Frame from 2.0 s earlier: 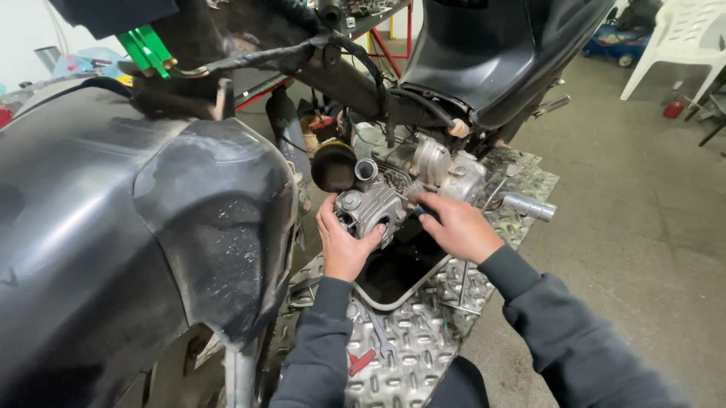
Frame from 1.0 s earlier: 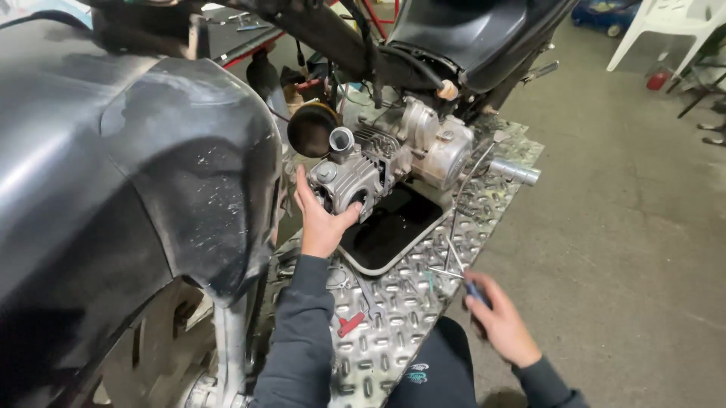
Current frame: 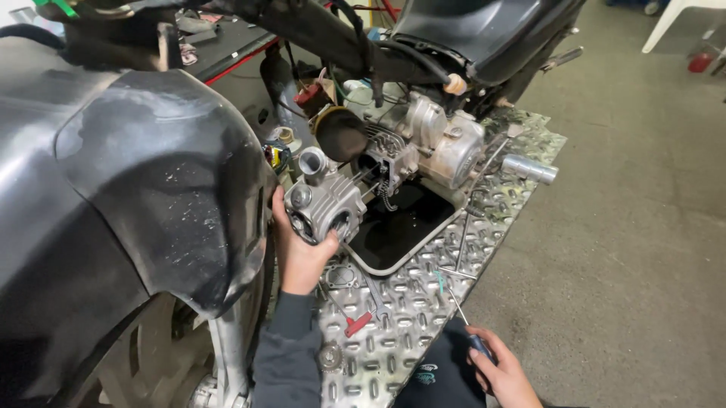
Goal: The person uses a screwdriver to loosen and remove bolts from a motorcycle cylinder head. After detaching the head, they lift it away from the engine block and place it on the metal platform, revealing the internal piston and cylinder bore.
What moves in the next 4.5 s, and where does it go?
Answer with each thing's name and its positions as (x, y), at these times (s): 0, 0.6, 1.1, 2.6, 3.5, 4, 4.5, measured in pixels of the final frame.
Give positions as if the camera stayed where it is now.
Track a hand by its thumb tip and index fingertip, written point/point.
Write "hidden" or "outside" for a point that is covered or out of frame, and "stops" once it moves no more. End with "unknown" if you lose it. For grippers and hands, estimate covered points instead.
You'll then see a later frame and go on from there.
silver cylinder head: (326, 204) (333, 268) (340, 316) (317, 373) (321, 351) stops
blue-handled screwdriver: (471, 330) (474, 329) (467, 333) (407, 294) (403, 297) (411, 304) (411, 304)
left hand: (335, 233)/(283, 186) (333, 290)/(293, 256) (312, 323)/(330, 306) (281, 380)/(304, 362) (284, 357)/(306, 342) (286, 354)/(312, 341) (287, 353)/(315, 336)
right hand: (472, 354)/(467, 332) (473, 354)/(469, 333) (464, 358)/(462, 337) (401, 300)/(400, 278) (410, 308)/(410, 286) (505, 369)/(503, 365) outside

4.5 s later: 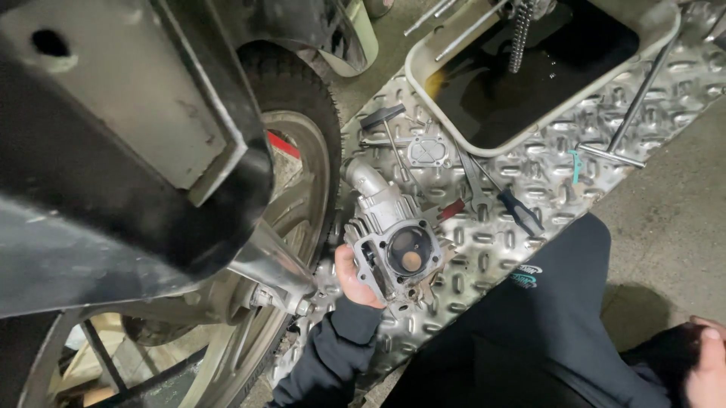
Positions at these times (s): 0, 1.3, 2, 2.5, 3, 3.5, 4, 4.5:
left hand: (350, 244)/(383, 227) (356, 248)/(377, 235) (348, 252)/(377, 234) (348, 251)/(376, 235) (351, 250)/(377, 231) (352, 248)/(377, 232) (348, 246)/(378, 229) (328, 251)/(355, 237)
right hand: (711, 340)/(693, 331) (712, 339)/(691, 341) (705, 339)/(680, 336) (704, 332)/(679, 329) stops

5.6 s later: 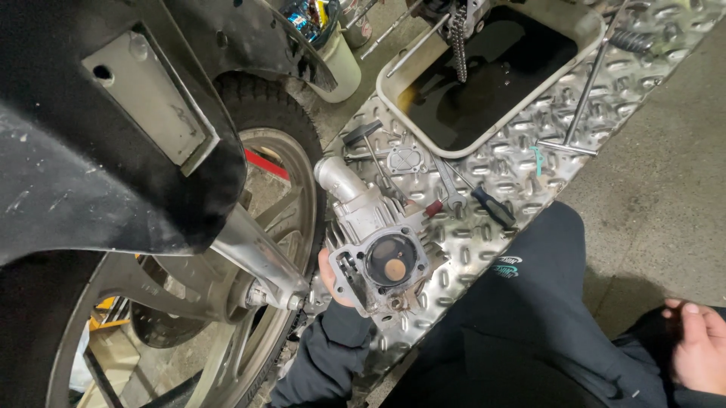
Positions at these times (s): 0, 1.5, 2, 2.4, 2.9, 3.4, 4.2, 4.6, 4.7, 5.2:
silver cylinder head: (378, 246) (381, 243) (381, 244) (380, 245) (379, 245) (379, 247) (384, 250) (386, 251) (389, 249) (393, 253)
left hand: (323, 249)/(361, 228) (309, 261)/(342, 248) (304, 262)/(336, 248) (302, 264)/(333, 249) (324, 246)/(361, 227) (326, 247)/(361, 226) (336, 248)/(362, 231) (338, 250)/(360, 231) (339, 251)/(359, 231) (340, 255)/(361, 230)

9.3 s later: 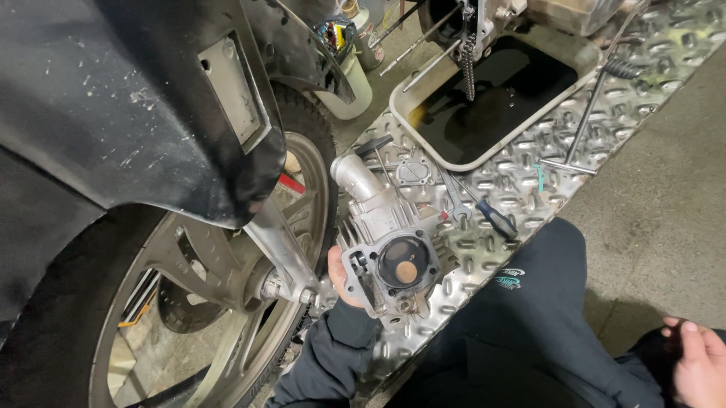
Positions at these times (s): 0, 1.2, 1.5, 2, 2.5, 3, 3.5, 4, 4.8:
left hand: (341, 245)/(363, 236) (342, 249)/(370, 231) (346, 248)/(370, 232) (345, 251)/(374, 231) (343, 248)/(369, 229) (342, 248)/(370, 231) (341, 251)/(368, 234) (330, 248)/(359, 228) (358, 256)/(355, 222)
right hand: (689, 327)/(670, 332) (688, 329)/(670, 330) (690, 329)/(672, 330) (686, 331)/(668, 330) (685, 328)/(666, 328) (657, 331)/(636, 328) (659, 329)/(635, 323) (666, 303)/(636, 298) (679, 284)/(648, 285)

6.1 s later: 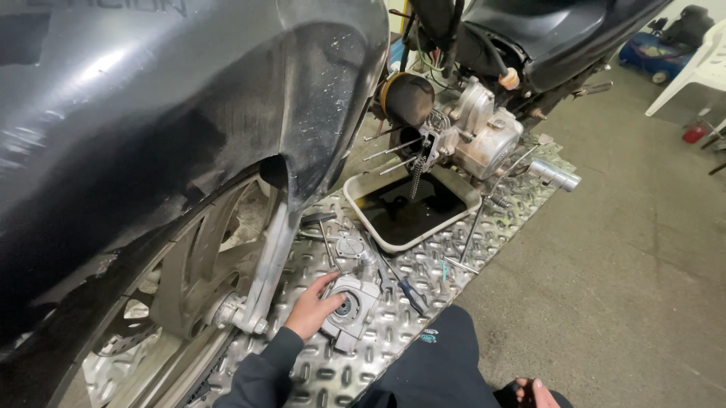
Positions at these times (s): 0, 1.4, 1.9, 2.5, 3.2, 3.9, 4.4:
silver cylinder head: (349, 306) (359, 298) (364, 296) (362, 295) (381, 307) (381, 307) hidden
left hand: (342, 297)/(339, 274) (343, 297)/(338, 273) (348, 292)/(343, 270) (333, 283)/(338, 271) (376, 266)/(374, 243) (423, 188)/(413, 185) (418, 177)/(420, 177)

